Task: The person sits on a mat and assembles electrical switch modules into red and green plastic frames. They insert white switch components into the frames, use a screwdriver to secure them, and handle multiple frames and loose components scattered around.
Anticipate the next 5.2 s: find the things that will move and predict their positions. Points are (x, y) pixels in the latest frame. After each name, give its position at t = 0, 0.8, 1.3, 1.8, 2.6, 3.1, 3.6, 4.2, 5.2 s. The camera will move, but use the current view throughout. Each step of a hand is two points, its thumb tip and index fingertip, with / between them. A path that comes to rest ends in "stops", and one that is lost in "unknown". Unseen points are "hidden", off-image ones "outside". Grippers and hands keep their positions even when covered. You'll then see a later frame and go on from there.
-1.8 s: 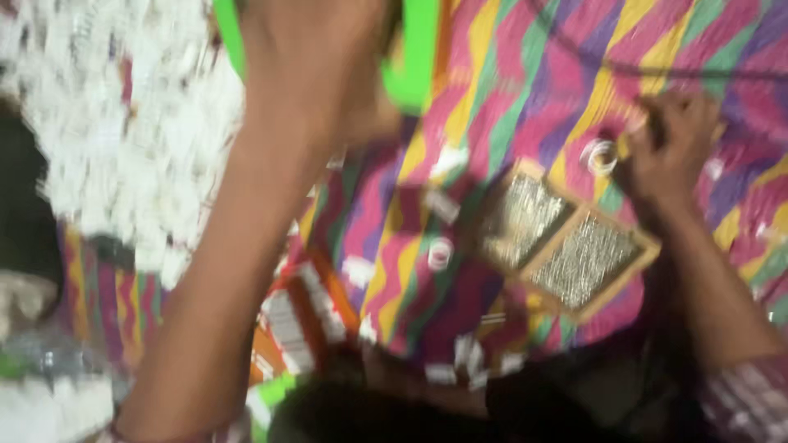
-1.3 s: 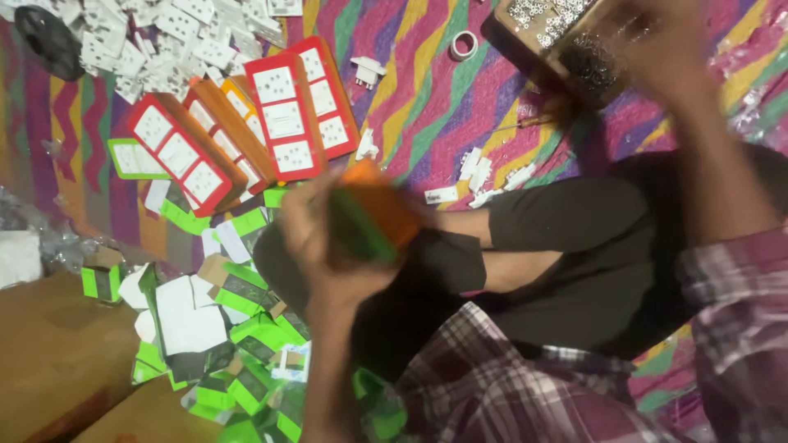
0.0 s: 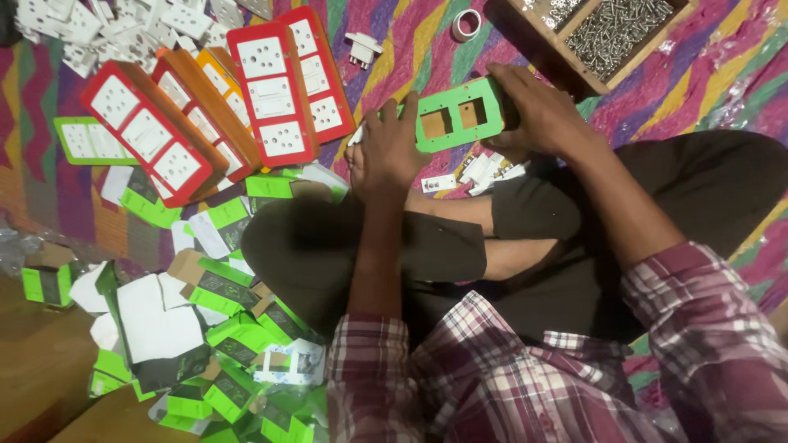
green three-slot faceplate: (451, 116) (453, 118) (455, 114) (464, 120) (463, 115) (468, 127) (477, 101) (496, 143) (471, 113)
orange wooden switch box: (453, 118) (455, 121) (455, 117) (464, 122) (463, 117) (468, 130) (488, 106) (496, 133) (471, 115)
left hand: (424, 156)/(411, 95) (430, 159)/(417, 95) (439, 158)/(424, 95) (415, 150)/(413, 98) (417, 158)/(412, 95) (430, 170)/(417, 125) (490, 171)/(434, 137) (447, 161)/(441, 101) (437, 147)/(423, 94)
right hand: (493, 147)/(493, 67) (492, 149)/(491, 73) (531, 136)/(532, 82) (515, 143)/(506, 78) (515, 141)/(509, 77) (519, 144)/(509, 80) (480, 123)/(486, 87) (508, 132)/(472, 103) (517, 135)/(506, 68)

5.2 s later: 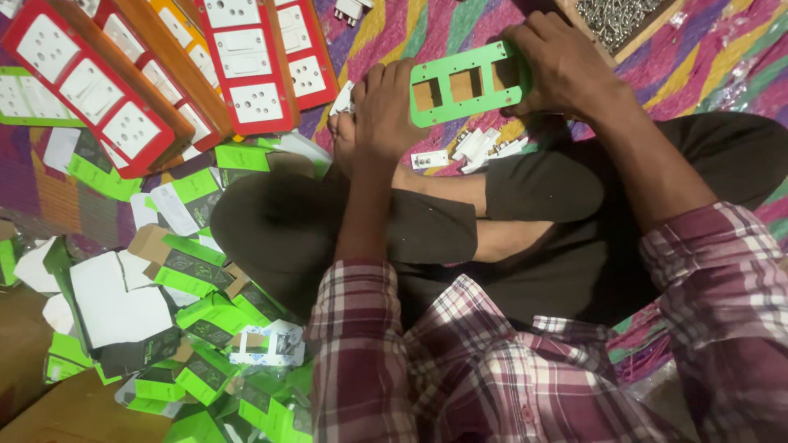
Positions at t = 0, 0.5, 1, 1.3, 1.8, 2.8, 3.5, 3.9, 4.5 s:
green three-slot faceplate: (464, 85) (463, 85) (461, 89) (462, 88) (462, 90) (572, 91) (512, 149) (486, 103) (460, 97)
orange wooden switch box: (464, 87) (462, 88) (461, 91) (462, 90) (462, 93) (548, 114) (547, 136) (502, 103) (461, 100)
left hand: (426, 121)/(413, 62) (421, 129)/(411, 61) (415, 135)/(410, 69) (415, 133)/(410, 73) (414, 139)/(409, 79) (551, 155)/outside (495, 154)/(462, 63) (455, 150)/(424, 66) (407, 130)/(398, 75)
right hand: (511, 112)/(505, 37) (508, 115)/(500, 35) (502, 118)/(494, 40) (502, 122)/(511, 28) (502, 122)/(520, 46) (505, 115)/(535, 23) (575, 201)/(604, 91) (555, 147)/(562, 19) (514, 131)/(515, 46)

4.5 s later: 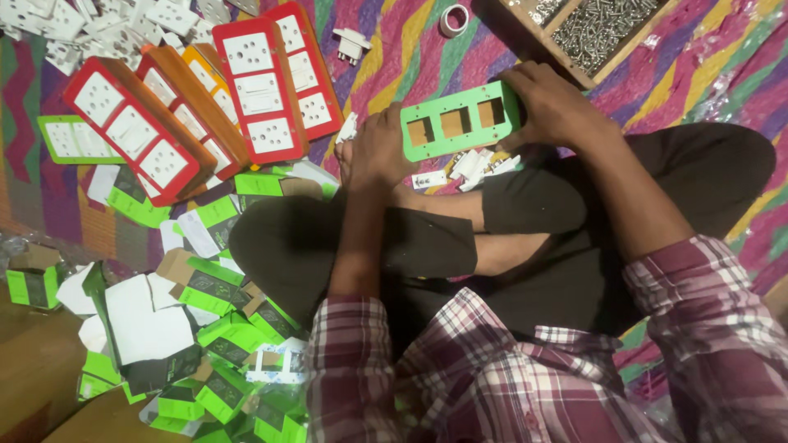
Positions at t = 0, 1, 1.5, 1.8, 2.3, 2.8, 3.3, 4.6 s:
green three-slot faceplate: (456, 122) (456, 126) (456, 127) (457, 126) (456, 127) (457, 123) (455, 138) (476, 113)
orange wooden switch box: (457, 124) (457, 128) (457, 129) (458, 128) (458, 129) (470, 108) (478, 125) (461, 123)
left hand: (408, 154)/(397, 105) (412, 165)/(400, 103) (409, 165)/(399, 106) (409, 160)/(399, 108) (410, 164)/(402, 110) (425, 144)/(400, 85) (441, 152)/(415, 89) (456, 157)/(412, 77)
right hand: (509, 151)/(504, 74) (511, 153)/(505, 80) (515, 156)/(510, 76) (513, 156)/(510, 76) (510, 96)/(523, 96) (513, 107)/(529, 64) (508, 157)/(514, 84) (513, 81)/(489, 91)

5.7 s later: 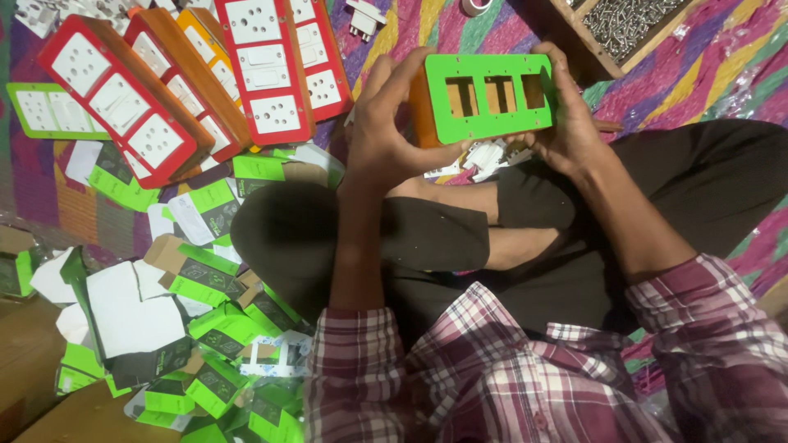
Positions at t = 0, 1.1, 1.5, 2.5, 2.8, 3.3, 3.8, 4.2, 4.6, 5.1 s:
green three-slot faceplate: (497, 96) (484, 90) (474, 74) (479, 111) stops
left hand: (461, 141)/(430, 45) (429, 106)/(415, 75) (444, 149)/(429, 127) (447, 150)/(439, 84) (449, 147)/(437, 82) (446, 149)/(434, 86) (444, 148)/(435, 86) (445, 149)/(428, 82) (434, 146)/(413, 86) (433, 150)/(414, 78)
right hand: (558, 59)/(530, 53) (537, 69)/(540, 60) (555, 68)/(556, 72) (539, 94)/(553, 67) (533, 87)/(543, 56) (524, 139)/(530, 51) (525, 135)/(526, 59) (521, 136)/(522, 58) (522, 137)/(523, 55) (521, 137)/(523, 63)

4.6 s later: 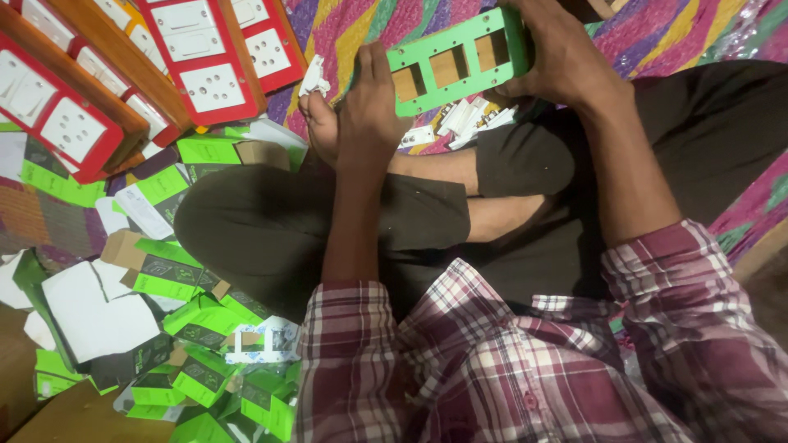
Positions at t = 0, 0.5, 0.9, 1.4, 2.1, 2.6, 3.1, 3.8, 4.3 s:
left hand: (405, 110)/(376, 42) (405, 115)/(376, 32) (398, 118)/(374, 44) (397, 114)/(374, 48) (394, 115)/(375, 54) (398, 117)/(375, 59) (394, 117)/(369, 65) (396, 100)/(374, 42) (391, 66)/(370, 40)
right hand: (501, 94)/outside (500, 95)/(498, 6) (501, 93)/(501, 7) (502, 94)/(500, 9) (498, 101)/(498, 16) (498, 101)/(498, 14) (492, 102)/(494, 17) (510, 76)/(520, 30) (547, 34)/(560, 40)

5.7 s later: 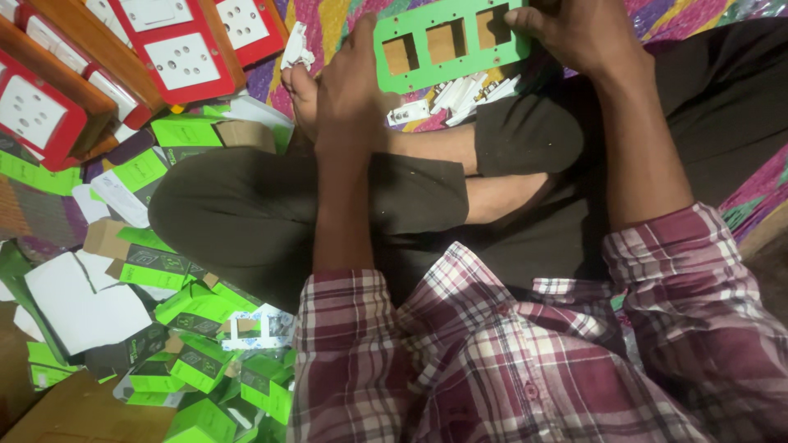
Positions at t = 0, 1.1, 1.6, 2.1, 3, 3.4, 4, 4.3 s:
green three-slot faceplate: (447, 41) (447, 39) (439, 44) (411, 55) (428, 47) (466, 5) (456, 1) outside
orange wooden switch box: (448, 44) (449, 43) (445, 46) (431, 53) (435, 51) (465, 33) (454, 29) (483, 12)
left hand: (390, 95)/(371, 20) (389, 89)/(370, 22) (382, 97)/(362, 19) (361, 107)/(345, 21) (376, 109)/(355, 18) (398, 54)/outside (388, 29)/outside (444, 70)/outside
right hand: (514, 19)/(536, 3) outside outside (501, 18)/(515, 10) (502, 10)/(506, 4) outside outside outside

